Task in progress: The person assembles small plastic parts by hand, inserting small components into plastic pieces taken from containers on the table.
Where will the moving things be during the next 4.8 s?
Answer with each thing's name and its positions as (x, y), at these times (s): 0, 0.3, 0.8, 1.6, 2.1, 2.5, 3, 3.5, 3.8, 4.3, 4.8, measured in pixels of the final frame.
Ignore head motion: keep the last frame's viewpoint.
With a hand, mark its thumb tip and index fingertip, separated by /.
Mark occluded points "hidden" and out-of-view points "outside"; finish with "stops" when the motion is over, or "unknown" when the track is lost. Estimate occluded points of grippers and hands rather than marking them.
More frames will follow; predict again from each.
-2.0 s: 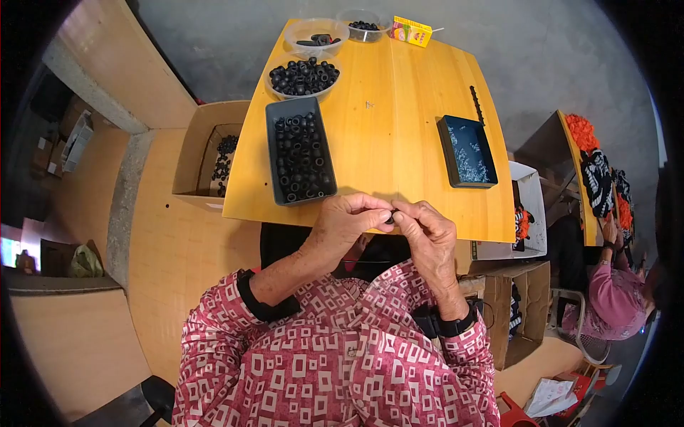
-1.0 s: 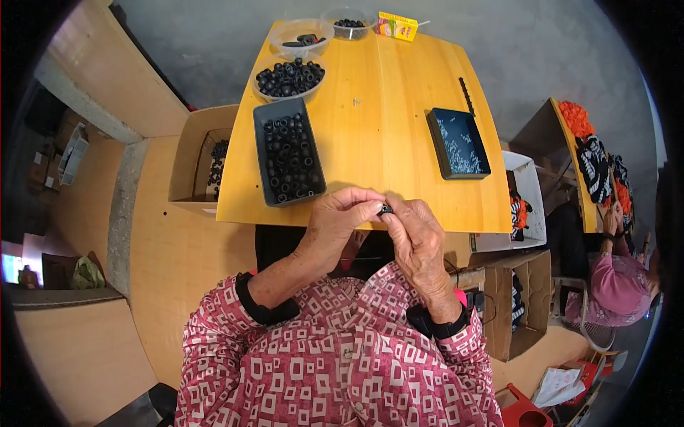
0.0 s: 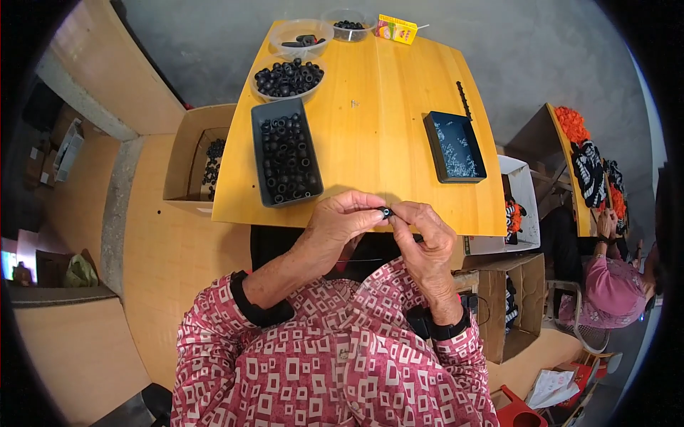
small black plastic cap: (385, 212) (385, 213) (387, 215) (386, 216) (388, 214) (386, 212) (388, 217) (388, 214) (380, 216) (368, 209) (377, 212)
left hand: (375, 215)/(380, 207) (378, 214)/(381, 206) (379, 215)/(382, 206) (380, 217)/(382, 210) (379, 215)/(387, 201) (377, 213)/(385, 201) (379, 217)/(386, 203) (381, 216)/(386, 201) (374, 219)/(374, 201) (359, 207)/(362, 184) (360, 203)/(365, 180)
right hand: (397, 219)/(396, 206) (398, 225)/(395, 209) (397, 226)/(398, 215) (399, 221)/(399, 212) (405, 220)/(404, 210) (407, 223)/(408, 212) (406, 224)/(404, 213) (401, 218)/(398, 207) (390, 224)/(391, 209) (374, 219)/(381, 200) (368, 219)/(372, 198)

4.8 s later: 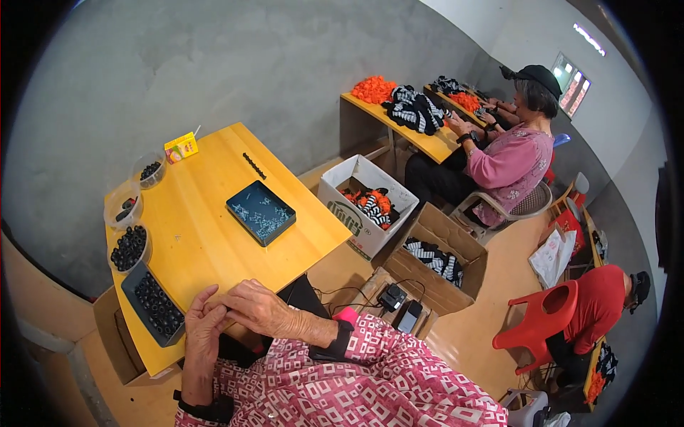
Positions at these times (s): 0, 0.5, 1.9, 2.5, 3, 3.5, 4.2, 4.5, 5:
small black plastic cap: (233, 304) (238, 303) (240, 307) (241, 307) (243, 306) (241, 306) (248, 307) stops
left hand: (221, 307)/(217, 287) (239, 308)/(229, 288) (242, 312)/(230, 286) (238, 311)/(232, 294) (236, 307)/(232, 289) (235, 307)/(223, 285) (243, 310)/(228, 286) stops
right hand: (233, 313)/(220, 299) (248, 302)/(237, 295) (250, 306)/(236, 300) (244, 315)/(234, 298) (245, 313)/(236, 297) (245, 317)/(234, 295) (249, 316)/(242, 300) (250, 311)/(245, 297) (251, 313)/(248, 301)

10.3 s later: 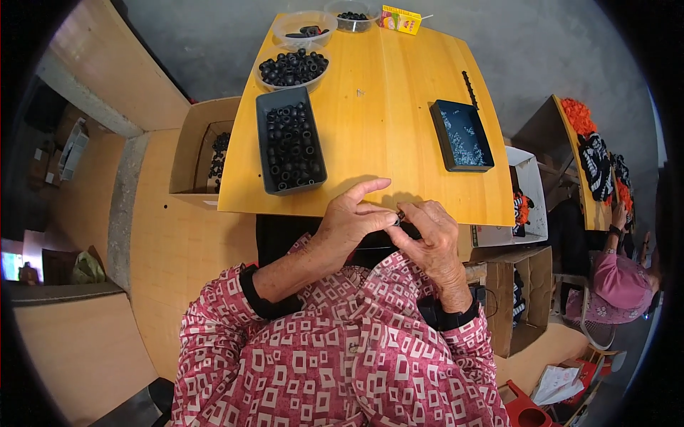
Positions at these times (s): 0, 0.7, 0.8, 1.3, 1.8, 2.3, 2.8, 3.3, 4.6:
small black plastic cap: (400, 217) (397, 204) (393, 198) (388, 183) (406, 182) (402, 190) (400, 193) (378, 191) (396, 184)
left hand: (393, 216)/(385, 184) (387, 179)/(394, 167) (385, 168)/(401, 164) (385, 144)/(420, 153) (393, 155)/(418, 159) (394, 192)/(398, 183) (393, 194)/(395, 179) (373, 142)/(403, 145) (387, 179)/(399, 182)
right hand: (389, 225)/(401, 206) (391, 209)/(402, 192) (386, 200)/(397, 184) (384, 187)/(395, 172) (400, 186)/(412, 169) (396, 194)/(410, 167) (396, 204)/(408, 183) (374, 197)/(383, 180) (391, 199)/(398, 167)

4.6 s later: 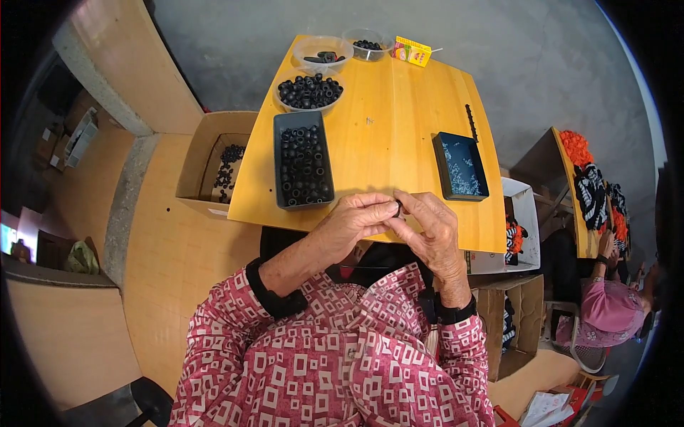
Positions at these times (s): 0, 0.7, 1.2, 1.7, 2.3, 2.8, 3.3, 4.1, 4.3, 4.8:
small black plastic cap: (398, 208) (404, 212) (401, 211) (408, 210) (404, 220) (402, 218) (404, 222) (401, 227) (399, 226) (393, 224)
left hand: (390, 203)/(400, 207) (392, 210)/(401, 216) (392, 211)/(400, 211) (399, 214)/(407, 208) (397, 217)/(405, 219) (397, 216)/(408, 214) (397, 219)/(410, 219) (399, 232)/(408, 226) (397, 229)/(406, 221) (392, 227)/(399, 219)
right hand: (392, 221)/(400, 193) (395, 222)/(408, 198) (404, 221)/(405, 196) (418, 218)/(417, 206) (411, 225)/(411, 204) (414, 224)/(413, 209) (416, 227)/(416, 217) (420, 232)/(418, 221) (416, 233)/(415, 224) (411, 234)/(411, 222)

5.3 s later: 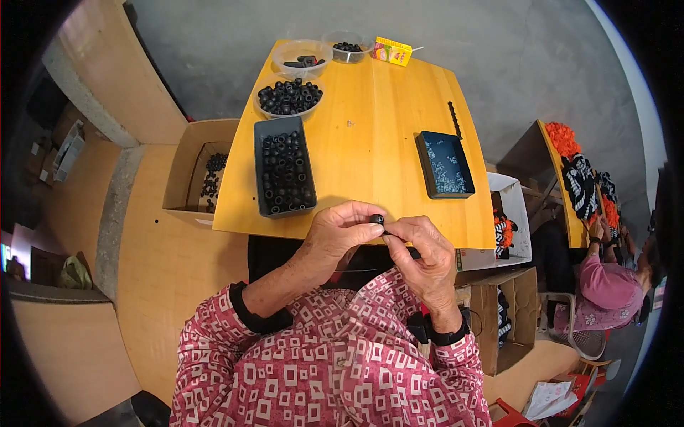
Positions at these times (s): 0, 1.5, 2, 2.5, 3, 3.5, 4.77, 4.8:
small black plastic cap: (377, 220) (391, 232) (390, 232) (386, 232) (385, 224) stops
thin black rod tool: (388, 234) (402, 230) hidden hidden hidden hidden hidden hidden
left hand: (379, 228)/(384, 216) (387, 240)/(391, 228) (387, 240)/(390, 228) (383, 236)/(389, 229) (379, 226)/(387, 227) (381, 230)/(386, 225) (382, 231)/(390, 229) (383, 231)/(391, 230)
right hand: (390, 240)/(391, 227) (407, 236)/(407, 224) (401, 239)/(399, 224) (391, 242)/(390, 220) (382, 242)/(390, 216) stops

